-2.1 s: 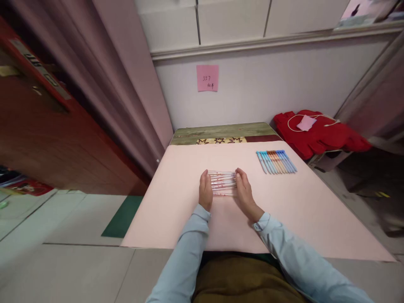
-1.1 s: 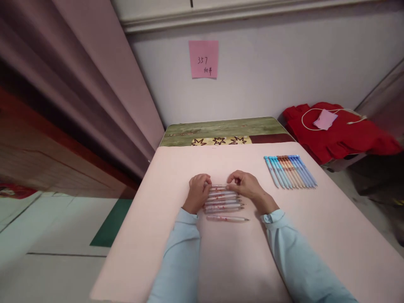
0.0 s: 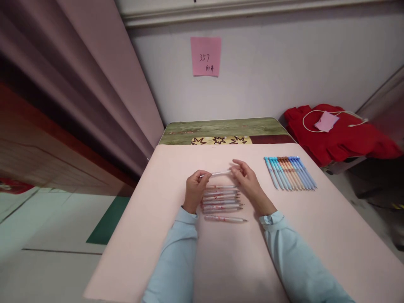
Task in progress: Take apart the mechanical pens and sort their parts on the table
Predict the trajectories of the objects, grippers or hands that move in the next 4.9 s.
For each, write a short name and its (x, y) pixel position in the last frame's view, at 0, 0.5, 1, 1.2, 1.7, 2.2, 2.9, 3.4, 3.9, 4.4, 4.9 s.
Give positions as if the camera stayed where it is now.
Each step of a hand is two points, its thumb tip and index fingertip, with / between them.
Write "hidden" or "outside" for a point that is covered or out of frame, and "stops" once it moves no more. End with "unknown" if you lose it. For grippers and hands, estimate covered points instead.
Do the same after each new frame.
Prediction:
white patterned mechanical pen: (220, 187) (220, 187) (220, 187) (220, 187) (220, 187) (219, 186) (219, 177) stops
left hand: (210, 175)/(210, 178) (208, 175)/(209, 179) (208, 175)/(209, 177) (208, 175)/(209, 176) (205, 177)/(207, 170) (210, 185)/(210, 185) (208, 177)/(210, 179) (209, 177)/(211, 179) (209, 176)/(208, 185) (209, 177)/(208, 174) (207, 176)/(206, 176)
right hand: (232, 171)/(231, 168) (231, 172)/(229, 179) (230, 175)/(228, 178) (230, 176)/(230, 174) (235, 174)/(234, 171) (231, 185)/(231, 186) (228, 180)/(230, 171) (231, 176)/(232, 180) (231, 180)/(232, 176) (231, 178)/(231, 178) (234, 177)/(234, 174)

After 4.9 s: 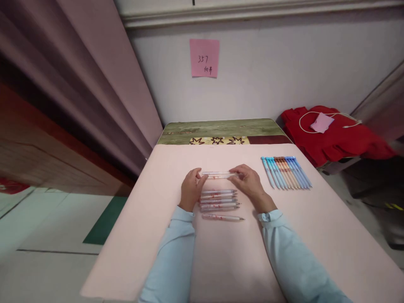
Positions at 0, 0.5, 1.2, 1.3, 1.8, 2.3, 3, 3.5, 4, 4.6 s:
white patterned mechanical pen: (218, 191) (218, 191) (216, 178) (216, 177) (218, 175) (219, 177) stops
white patterned mechanical pen: hidden hidden (218, 191) (218, 191) (218, 191) (218, 191) (218, 191) (218, 191) (218, 185) (218, 182)
left hand: (205, 176)/(204, 175) (206, 193)/(206, 191) (208, 181)/(208, 175) (210, 181)/(208, 174) (208, 177)/(207, 182) (208, 178)/(207, 184) (208, 179)/(208, 184) (208, 181)/(208, 182) (207, 189)/(204, 193) (207, 186)/(206, 183)
right hand: (231, 177)/(231, 174) (229, 193)/(229, 192) (229, 177)/(230, 184) (229, 176)/(230, 183) (229, 178)/(229, 176) (230, 177)/(231, 180) (230, 179)/(233, 185) (231, 182)/(232, 179) (230, 192)/(230, 191) (231, 181)/(232, 184)

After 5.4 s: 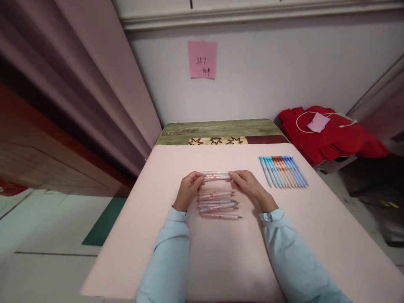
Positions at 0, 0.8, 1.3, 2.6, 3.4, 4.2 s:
left hand: (204, 177)/(205, 178) (205, 179)/(206, 179) (203, 181)/(204, 181) (210, 183)/(210, 188) (205, 180)/(205, 187) (202, 180)/(204, 185)
right hand: (229, 174)/(229, 183) (229, 178)/(236, 188) (231, 179)/(232, 180) (234, 177)/(234, 187) (230, 184)/(231, 178) (234, 181)/(234, 178)

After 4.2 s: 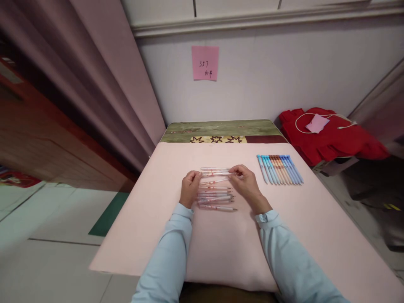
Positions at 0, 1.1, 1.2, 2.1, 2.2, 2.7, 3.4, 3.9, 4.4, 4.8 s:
white patterned mechanical pen: (215, 189) (215, 189) (215, 189) (217, 176) (216, 176) (218, 176) (218, 177) stops
left hand: (201, 174)/(202, 179) (205, 176)/(208, 184) (204, 175)/(208, 182) (208, 180)/(207, 176) (209, 180)/(207, 177) (208, 179)/(209, 179) (206, 179)/(207, 178) (205, 178)/(206, 178) (204, 178)/(204, 185) (201, 175)/(198, 189)
right hand: (231, 176)/(230, 173) (226, 180)/(225, 184) (224, 184)/(223, 184) (228, 178)/(228, 176) (228, 178)/(227, 174) (230, 177)/(229, 169) (229, 179)/(230, 172) (228, 183)/(232, 188) (228, 182)/(227, 179) (230, 182)/(228, 179)

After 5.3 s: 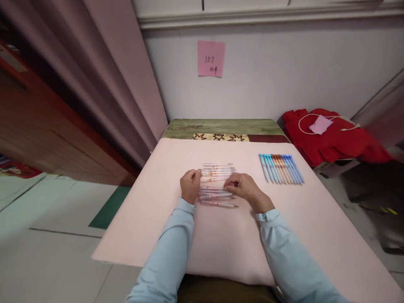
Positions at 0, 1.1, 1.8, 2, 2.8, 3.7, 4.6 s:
white patterned mechanical pen: (217, 189) (219, 177) (219, 178) (219, 178) (218, 178) (218, 176) hidden
white patterned mechanical pen: hidden (218, 192) (218, 192) (218, 192) (218, 192) (218, 192) (218, 179)
left hand: (200, 171)/(202, 178) (208, 175)/(209, 178) (209, 176)/(210, 179) (209, 176)/(210, 179) (206, 175)/(206, 172) (205, 176)/(206, 173) (212, 180)/(211, 175)
right hand: (227, 188)/(226, 188) (227, 179)/(229, 171) (228, 180)/(230, 176) (230, 177)/(232, 183) (232, 175)/(231, 172) (234, 173)/(232, 171) (230, 181)/(229, 181)

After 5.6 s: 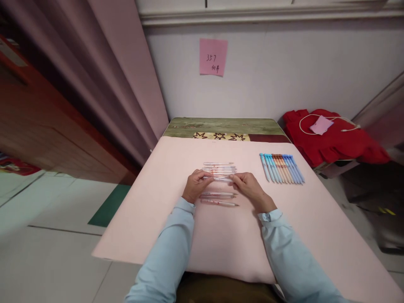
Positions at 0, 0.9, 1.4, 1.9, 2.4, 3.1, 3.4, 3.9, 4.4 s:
white patterned mechanical pen: (218, 193) (218, 193) (218, 193) (218, 193) (218, 192) (220, 179) stops
left hand: (213, 178)/(214, 177) (213, 179)/(214, 178) (214, 181)/(212, 184) (212, 178)/(209, 187) (203, 175)/(203, 179) (211, 179)/(210, 176) (209, 179)/(210, 177) stops
right hand: (231, 177)/(233, 186) (228, 183)/(230, 179) (230, 185)/(229, 182) (232, 184)/(231, 181) (229, 190)/(230, 189) (232, 177)/(233, 184) (228, 181)/(230, 176) (230, 180)/(231, 176) (231, 178)/(232, 181)

